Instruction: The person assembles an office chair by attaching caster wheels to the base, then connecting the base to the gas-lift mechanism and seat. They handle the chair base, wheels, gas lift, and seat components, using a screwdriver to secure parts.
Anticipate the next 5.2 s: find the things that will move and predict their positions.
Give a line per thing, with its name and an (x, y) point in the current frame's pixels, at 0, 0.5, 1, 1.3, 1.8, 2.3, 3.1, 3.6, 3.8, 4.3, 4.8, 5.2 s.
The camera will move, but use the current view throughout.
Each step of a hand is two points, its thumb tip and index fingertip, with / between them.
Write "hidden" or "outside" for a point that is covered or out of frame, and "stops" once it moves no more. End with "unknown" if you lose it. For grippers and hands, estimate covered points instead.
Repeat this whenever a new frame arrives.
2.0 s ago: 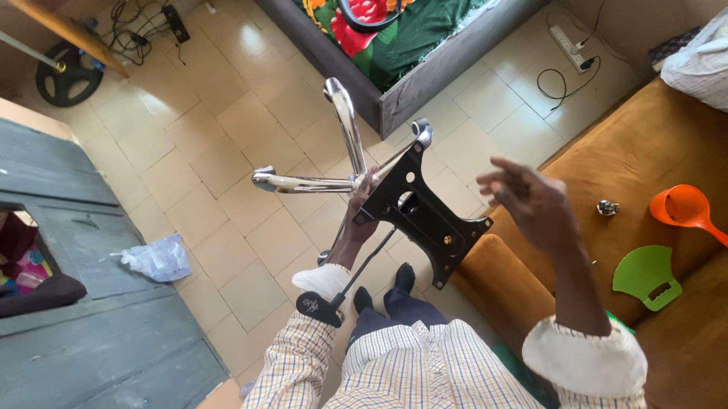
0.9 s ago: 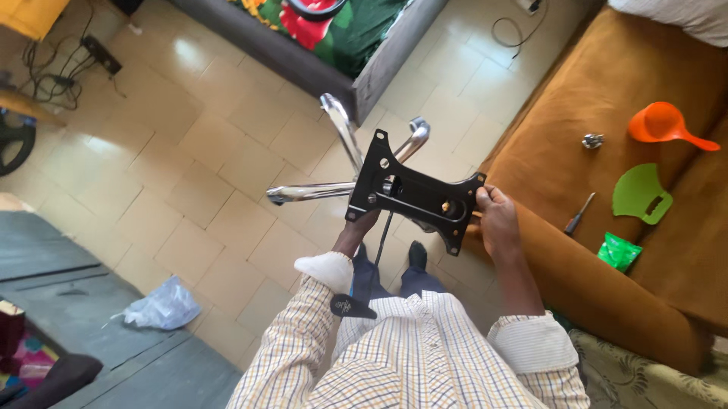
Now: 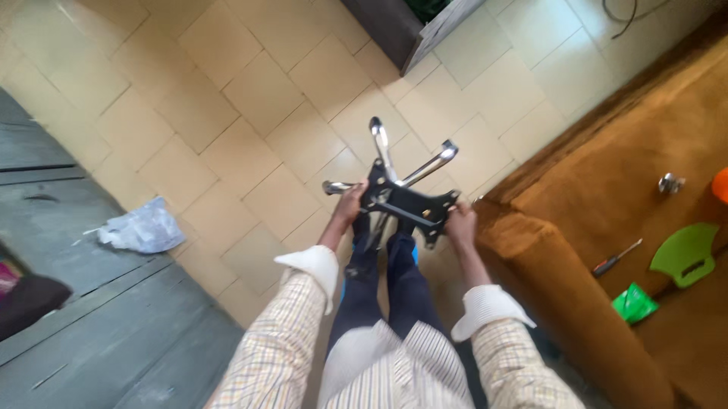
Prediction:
chrome chair base with black seat plate: (398, 198) (355, 149) (331, 94) (335, 69) (308, 86) stops
left hand: (365, 182)/(372, 180) (291, 79)/(319, 101) outside/(294, 18) outside outside outside (432, 45)/(449, 40) outside outside outside outside outside
right hand: (452, 208)/(446, 205) (399, 144)/(392, 142) (357, 67)/(354, 68) (347, 46)/(349, 44) (357, 31)/(366, 41) outside/(387, 6) (589, 35)/(556, 47) (629, 33)/(598, 39) (629, 26)/(601, 32) outside/(635, 3) outside outside

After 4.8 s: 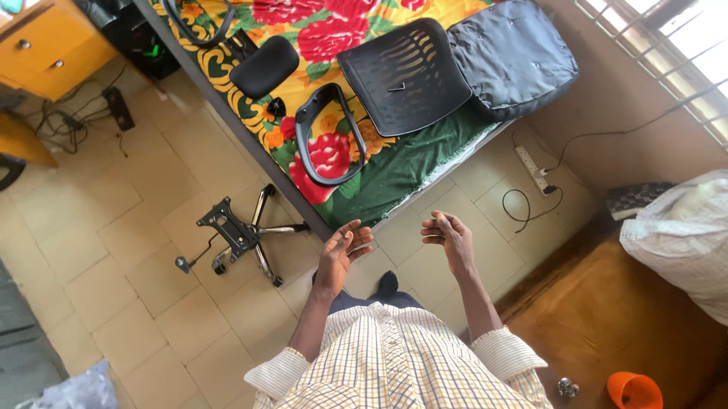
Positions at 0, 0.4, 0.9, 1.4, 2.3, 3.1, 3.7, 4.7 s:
small Allen key: (397, 89) (397, 89) (397, 89) (397, 89) (397, 89) (397, 89) (397, 89) (370, 129)
left hand: (347, 233)/(358, 223) (351, 213)/(357, 204) (319, 170)/(328, 164) (295, 130)/(305, 128) (332, 90)/(334, 97) (334, 111)/(334, 121) (338, 108)/(337, 118) (346, 99)/(345, 107)
right hand: (441, 216)/(432, 213) (430, 193)/(421, 193) (407, 158)/(399, 160) (414, 112)/(408, 115) (396, 78)/(394, 86) (391, 96)/(393, 106) (381, 77)/(380, 71) (371, 116)/(370, 112)

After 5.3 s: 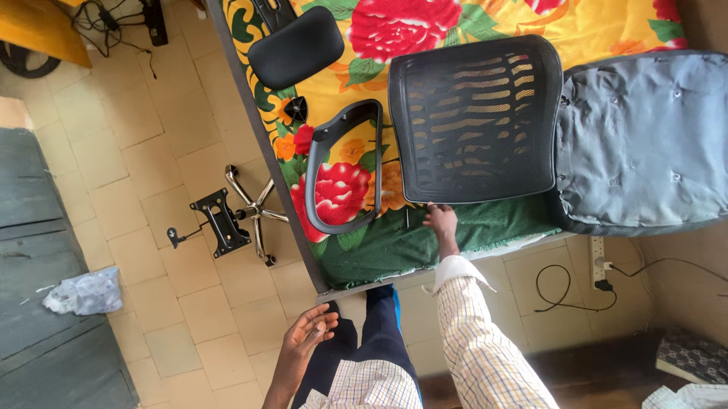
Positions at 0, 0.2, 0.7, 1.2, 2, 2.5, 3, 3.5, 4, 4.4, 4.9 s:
black mesh chair backrest: (475, 120) (482, 118) (491, 114) (496, 152) (495, 246) (460, 237) (443, 247) (437, 259) (413, 280) (400, 278) (416, 279)
left hand: (323, 322)/(328, 307) (321, 325)/(326, 309) (316, 327)/(321, 310) (315, 324)/(323, 305) (287, 327)/(300, 307) (225, 320)/(239, 303) (247, 339)/(262, 323) (283, 337)/(296, 322) (283, 338)/(297, 323) (281, 304)/(295, 293) (293, 216)/(303, 214)
right hand: (430, 200)/(433, 203) (448, 188)/(445, 188) (459, 181)/(455, 181) (485, 216)/(491, 211) (498, 305)/(506, 308) (424, 286)/(452, 286) (392, 297)/(415, 290) (362, 320)/(421, 322) (362, 352)/(394, 341) (348, 344)/(374, 343) (368, 343)/(396, 353)

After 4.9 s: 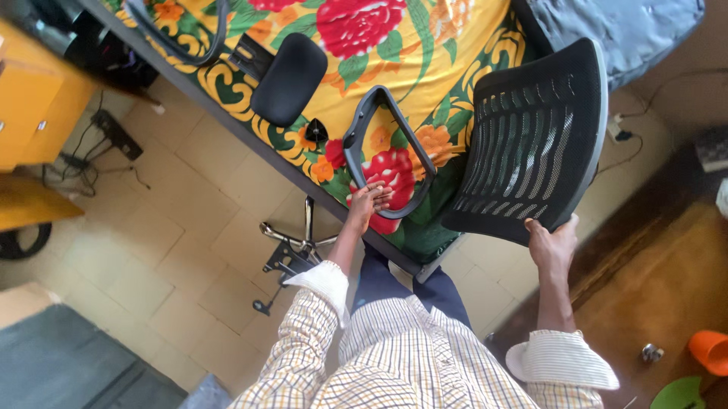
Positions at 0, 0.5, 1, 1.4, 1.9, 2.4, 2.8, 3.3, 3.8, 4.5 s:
black mesh chair backrest: (530, 143) (536, 144) (548, 141) (545, 141) (540, 137) (543, 141) (544, 144) (546, 146) (540, 145) (520, 126)
black loop armrest: (388, 151) (397, 154) (403, 156) (403, 164) (405, 172) (402, 171) (402, 176) (401, 181) (387, 195) (372, 233)
left hand: (378, 187)/(383, 183) (369, 130)/(364, 125) (371, 138)/(359, 130) (376, 142)/(364, 149) (382, 156)/(365, 157) (379, 157)/(369, 154) (378, 157)/(369, 160) (376, 173)/(372, 172) (359, 193)/(356, 192) (343, 249)/(339, 251)
right hand: (529, 222)/(557, 215) (533, 222)/(556, 219) (543, 219)/(567, 216) (542, 215)/(565, 211) (537, 211)/(560, 206) (540, 211)/(562, 206) (541, 212)/(563, 207) (546, 211)/(569, 205) (547, 213)/(574, 207) (540, 151)/(557, 141)

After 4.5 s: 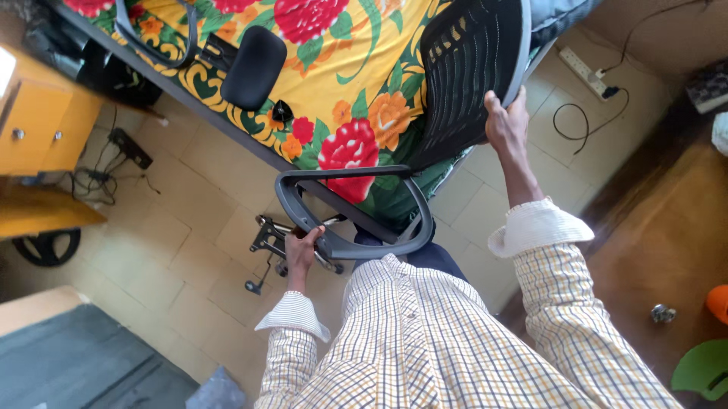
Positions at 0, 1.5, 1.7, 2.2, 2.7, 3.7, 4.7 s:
black mesh chair backrest: (469, 74) (557, 339) (562, 358) (562, 379) (478, 306) (372, 242) (448, 306)
black loop armrest: (355, 211) (351, 293) (352, 297) (330, 295) (291, 313) (257, 318) (260, 312)
left hand: (321, 227)/(320, 230) (342, 335)/(343, 323) (353, 343)/(350, 327) (338, 345)/(328, 325) (305, 346)/(298, 336) (272, 358)/(269, 346) (270, 352)/(268, 339)
right hand: (491, 94)/(512, 82) outside outside outside (520, 338)/(538, 329) (379, 243)/(388, 217) (503, 322)/(537, 316)

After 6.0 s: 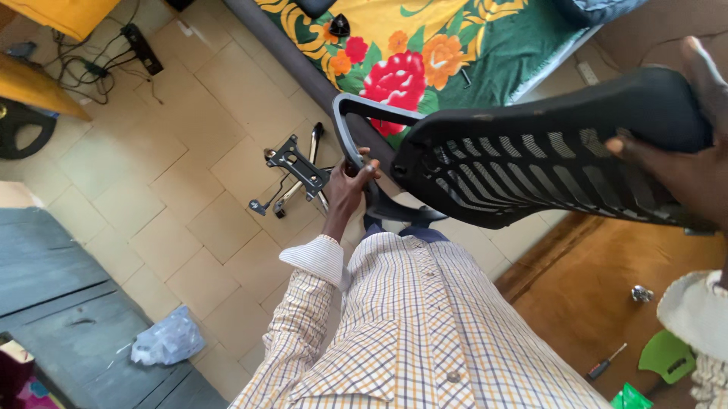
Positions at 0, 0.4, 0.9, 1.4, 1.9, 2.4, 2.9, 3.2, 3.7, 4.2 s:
black mesh chair backrest: (548, 157) (547, 148) (543, 150) (542, 146) (535, 143) (533, 147) (536, 134) (537, 125) (532, 128) (530, 127)
black loop armrest: (381, 159) (392, 168) (389, 158) (391, 159) (392, 162) (388, 165) (389, 166) (388, 164) stops
left hand: (374, 165)/(368, 153) (386, 157)/(385, 153) (404, 165)/(385, 146) (405, 167)/(383, 145) (406, 166)/(387, 144) (397, 171)/(390, 147) (401, 178)/(390, 147) (399, 180)/(387, 145) stops
right hand: (614, 143)/(683, 53) (585, 102)/(610, 22) (584, 92)/(601, 47) (585, 87)/(612, 35) (574, 79)/(613, 33) (567, 78)/(602, 43) (570, 79)/(595, 35) (566, 79)/(580, 33) (569, 78)/(575, 45) (576, 87)/(584, 50)

